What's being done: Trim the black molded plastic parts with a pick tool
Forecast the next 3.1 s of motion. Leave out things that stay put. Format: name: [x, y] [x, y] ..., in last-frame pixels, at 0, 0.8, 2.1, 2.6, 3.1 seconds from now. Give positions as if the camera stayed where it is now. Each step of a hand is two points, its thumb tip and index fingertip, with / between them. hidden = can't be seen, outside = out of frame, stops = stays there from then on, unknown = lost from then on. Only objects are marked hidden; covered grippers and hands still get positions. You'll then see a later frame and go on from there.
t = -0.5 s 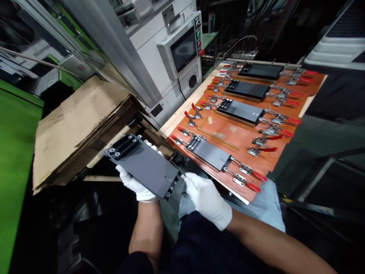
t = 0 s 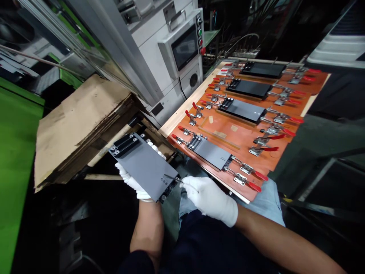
black molded plastic housing: [145, 167] [146, 163] [144, 163] [151, 165] [158, 166]
thin metal pick tool: [175, 179] [172, 197] [180, 173] [174, 187] [174, 178]
right hand: [186, 186]/[182, 193] [181, 203]/[182, 209] [190, 181]/[180, 177] [193, 185]/[178, 188] [194, 180]/[180, 183]

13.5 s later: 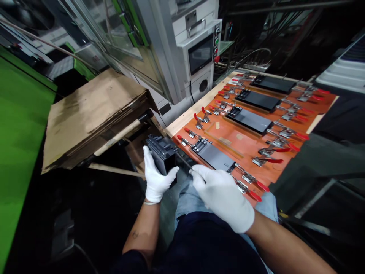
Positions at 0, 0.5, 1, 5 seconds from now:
black molded plastic housing: [163, 152] [169, 173] [169, 166] hidden
thin metal pick tool: [185, 163] [184, 163] [198, 177] hidden
left hand: [178, 168]/[144, 145] [157, 175]/[173, 166] [150, 153]/[174, 143] unknown
right hand: [196, 173]/[195, 181] [195, 171]/[192, 181] [191, 189]/[192, 185] unknown

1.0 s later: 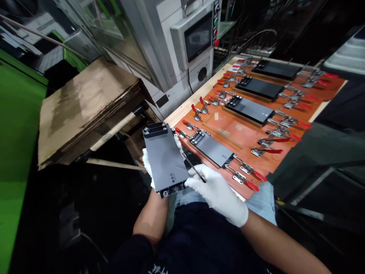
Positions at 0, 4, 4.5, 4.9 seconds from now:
thin metal pick tool: [194, 169] hidden hidden [230, 158]
black molded plastic housing: hidden hidden [69, 78] [221, 133]

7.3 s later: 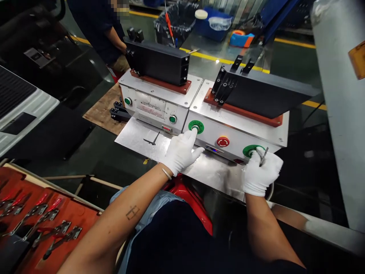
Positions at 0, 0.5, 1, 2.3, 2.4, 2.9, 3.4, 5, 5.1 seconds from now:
thin metal pick tool: [264, 155] [195, 155] [150, 155] [234, 28] [252, 1] [228, 30] [220, 34] [147, 148] hidden
left hand: [202, 149]/[196, 129] [185, 178]/[182, 173] [123, 231]/[119, 220] [135, 217]/[136, 206] stops
right hand: [256, 154]/[253, 152] [191, 156]/[188, 151] [146, 161]/[154, 155] unknown

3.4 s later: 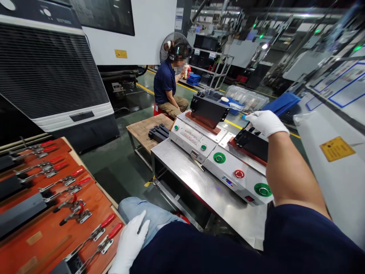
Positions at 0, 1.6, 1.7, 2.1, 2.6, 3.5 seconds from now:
thin metal pick tool: [246, 113] [176, 161] hidden hidden hidden hidden
black molded plastic housing: [209, 110] [209, 110] [209, 110] [206, 112] [162, 149] outside
left hand: [145, 221]/[145, 213] [146, 221]/[146, 213] [147, 221]/[146, 213] [145, 221]/[144, 212] outside outside
right hand: [247, 118]/[248, 122] [179, 161]/[180, 160] [183, 147]/[184, 148] [200, 107]/[209, 105] unknown

